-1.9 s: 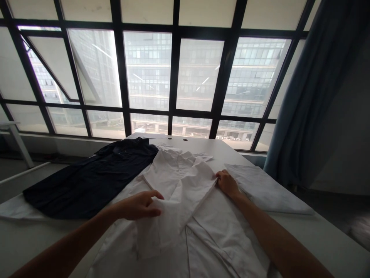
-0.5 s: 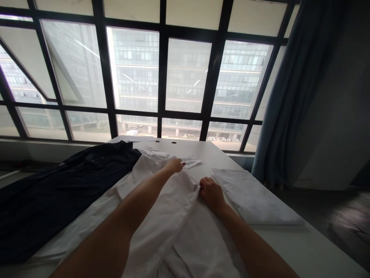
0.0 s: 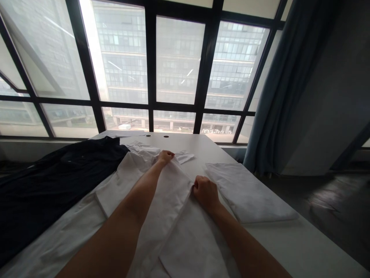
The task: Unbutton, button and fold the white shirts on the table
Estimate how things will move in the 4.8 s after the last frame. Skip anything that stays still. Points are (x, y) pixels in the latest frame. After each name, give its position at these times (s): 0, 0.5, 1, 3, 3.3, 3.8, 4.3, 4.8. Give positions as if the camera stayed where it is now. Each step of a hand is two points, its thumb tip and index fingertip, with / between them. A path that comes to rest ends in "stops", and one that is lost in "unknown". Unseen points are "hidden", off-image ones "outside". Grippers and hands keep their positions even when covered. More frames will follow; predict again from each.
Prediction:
white long-sleeved shirt: (162, 219) (163, 219) (162, 218) (150, 206) (154, 198) (154, 204) (154, 204) (153, 213)
left hand: (173, 157)/(174, 155) (174, 162)/(175, 157) (174, 163)/(175, 165) (134, 155)/(128, 156) (136, 139)/(130, 141) (143, 169)/(143, 162) (111, 205)/(118, 194) (78, 231)/(75, 226)
right hand: (198, 185)/(196, 186) (201, 185)/(197, 188) (191, 184)/(194, 181) (175, 158)/(177, 158) (181, 141)/(183, 140) (170, 173)/(173, 164) (194, 199)/(197, 189) (212, 216)/(219, 209)

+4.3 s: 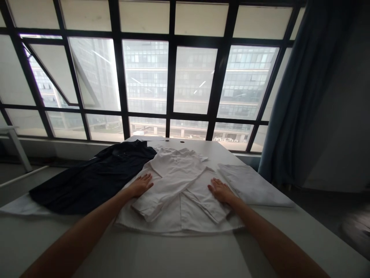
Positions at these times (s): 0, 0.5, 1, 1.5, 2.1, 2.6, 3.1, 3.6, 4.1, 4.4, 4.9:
white long-sleeved shirt: (179, 188) (181, 190) (189, 191) (195, 190) (183, 190) (183, 191) (183, 190) (187, 190) (184, 191) (181, 189) (181, 189)
left hand: (151, 184)/(153, 179) (136, 194)/(133, 192) (158, 187)/(158, 188) (181, 201)/(180, 205) (177, 208)/(181, 199) (176, 203)/(185, 202) (177, 202)/(179, 203) (186, 198)/(187, 198) (183, 207)/(179, 182) (181, 207)/(175, 182) (179, 202)/(176, 189)
right hand: (210, 186)/(211, 181) (224, 197)/(229, 195) (228, 199)/(228, 200) (227, 195)/(224, 193) (188, 200)/(186, 191) (192, 207)/(189, 201) (194, 207)/(192, 199) (194, 215)/(193, 195) (188, 208)/(186, 195) (180, 208)/(175, 205) (179, 216)/(178, 199)

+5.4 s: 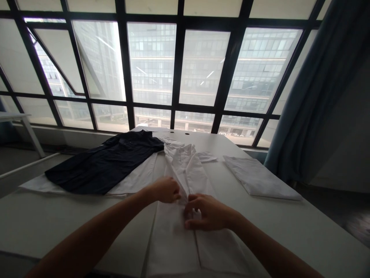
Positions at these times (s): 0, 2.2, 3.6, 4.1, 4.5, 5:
white long-sleeved shirt: (190, 202) (185, 178) (185, 183) (186, 182) (193, 179) (189, 181)
right hand: (184, 229)/(185, 219) (180, 206)/(181, 196) (180, 202)/(178, 189) (180, 203)/(178, 190) (180, 207)/(178, 191) (181, 201)/(176, 191)

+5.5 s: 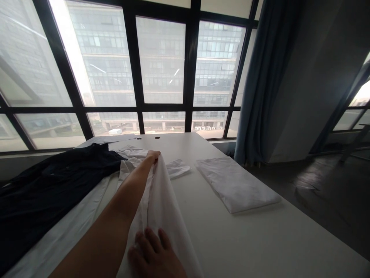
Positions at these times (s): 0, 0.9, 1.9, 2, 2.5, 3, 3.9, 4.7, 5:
white long-sleeved shirt: (153, 212) (144, 244) (151, 210) (152, 216) (141, 256) (133, 266) outside (147, 233) (148, 217)
left hand: (160, 152)/(158, 156) (131, 192)/(126, 182) (142, 175)/(139, 169) (146, 191)/(146, 181) outside/(145, 259) outside outside outside/(156, 252) outside/(154, 248)
right hand: (131, 273)/(128, 249) (127, 271)/(132, 235) (155, 179)/(158, 177) (152, 187)/(155, 184) (140, 268)/(146, 259) outside/(142, 270) (138, 276)/(134, 264) (153, 195)/(154, 183) (154, 171)/(158, 165)

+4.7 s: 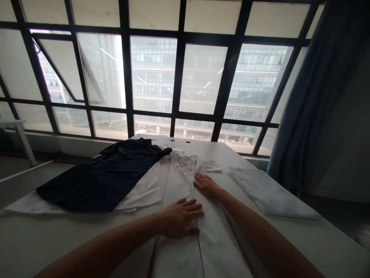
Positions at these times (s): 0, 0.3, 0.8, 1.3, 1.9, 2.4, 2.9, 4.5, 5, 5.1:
white long-sleeved shirt: (194, 205) (191, 196) (193, 192) (190, 183) (195, 191) (198, 204) (201, 210) (202, 223) (192, 194) (191, 195)
left hand: (200, 232)/(206, 213) (200, 230)/(205, 210) (199, 226)/(205, 211) (197, 220)/(204, 215) (200, 219)/(202, 202) (208, 261)/(210, 223) outside/(218, 263) (174, 225)/(182, 229) (173, 186)/(171, 190) (173, 179)/(169, 183)
right hand: (194, 182)/(193, 175) (192, 166)/(193, 162) (199, 158)/(200, 158) unknown

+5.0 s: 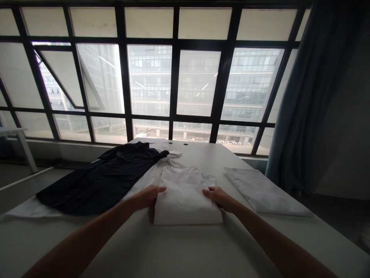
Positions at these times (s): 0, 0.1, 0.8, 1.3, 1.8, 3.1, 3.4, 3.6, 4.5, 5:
white long-sleeved shirt: (186, 196) (186, 196) (184, 195) (182, 192) (182, 196) (181, 205) (185, 207) (186, 213) stops
left hand: (168, 188)/(166, 193) (168, 182)/(165, 186) (164, 171)/(162, 172) (187, 204)/(189, 194) (184, 211)/(182, 197) (189, 227)/(192, 210) (180, 238)/(190, 221) (180, 214)/(184, 212) (174, 200)/(169, 190) (190, 226)/(186, 203)
right hand: (202, 190)/(202, 193) (201, 186)/(202, 189) (198, 173)/(201, 172) (185, 192)/(183, 183) (187, 207)/(190, 194) (201, 168)/(202, 175) (197, 168)/(199, 170) (175, 178)/(176, 173) (186, 190)/(186, 181) (200, 197)/(201, 188)

